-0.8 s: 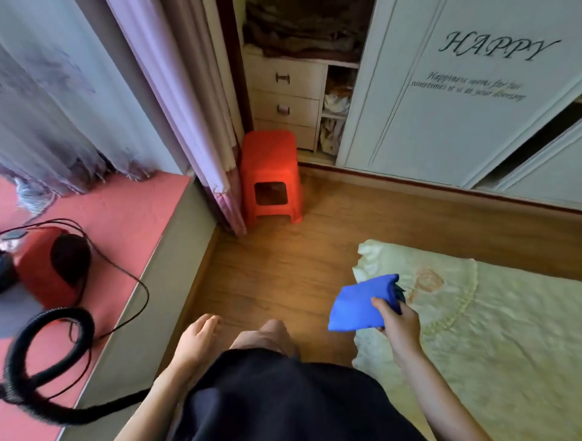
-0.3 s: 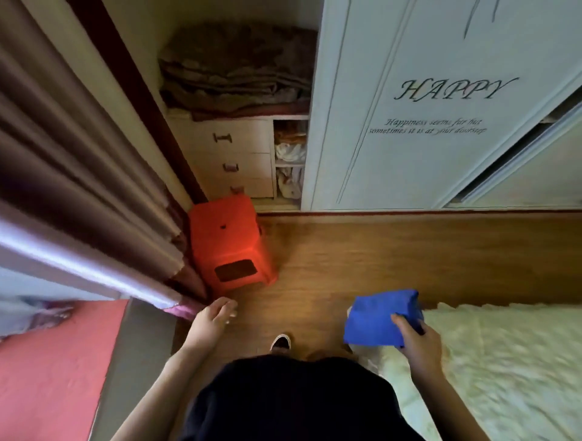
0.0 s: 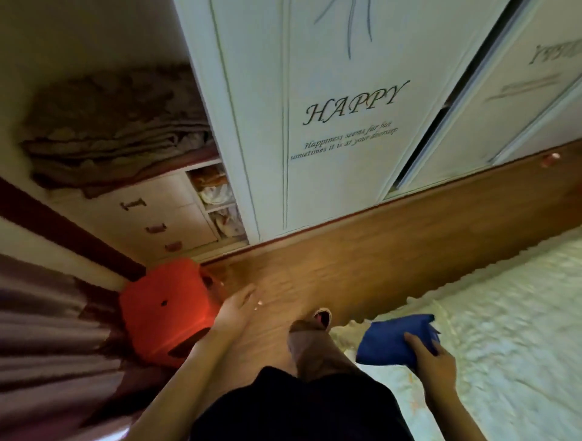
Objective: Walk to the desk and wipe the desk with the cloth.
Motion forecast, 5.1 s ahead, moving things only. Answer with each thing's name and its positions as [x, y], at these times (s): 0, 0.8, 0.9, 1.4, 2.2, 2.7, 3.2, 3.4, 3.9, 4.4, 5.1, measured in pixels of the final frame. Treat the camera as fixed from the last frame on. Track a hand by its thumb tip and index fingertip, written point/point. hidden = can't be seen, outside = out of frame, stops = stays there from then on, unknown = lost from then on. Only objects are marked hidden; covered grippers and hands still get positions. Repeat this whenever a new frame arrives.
blue folded cloth: [397, 341] [454, 186] [469, 178] [547, 191] outside outside outside outside outside outside outside
left hand: [261, 292]/[265, 299] [334, 165]/[336, 172] [359, 149]/[361, 156] [483, 112]/[487, 115] [561, 97]/[563, 102] outside outside outside outside outside outside
right hand: [404, 332]/[409, 341] [464, 183]/[465, 187] [479, 175]/[479, 182] [561, 185]/[559, 200] outside outside outside outside outside outside outside

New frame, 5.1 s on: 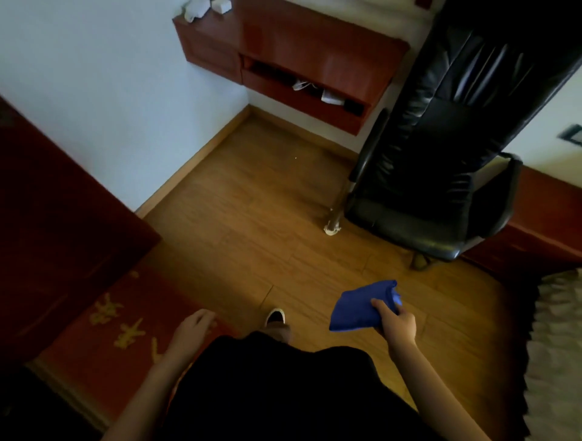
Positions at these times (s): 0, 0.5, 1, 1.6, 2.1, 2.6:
blue folded cloth: [365, 306] [382, 202] [370, 106] [362, 21] [356, 61] [363, 57]
left hand: [214, 315]/[221, 321] [262, 176]/[269, 182] [267, 117]/[272, 124] [314, 31]/[314, 32] [313, 65]/[315, 57] [319, 61]/[320, 54]
right hand: [373, 299]/[379, 300] [391, 192]/[398, 200] [376, 97]/[379, 102] [368, 15]/[371, 22] [358, 67]/[376, 66] [352, 61]/[360, 54]

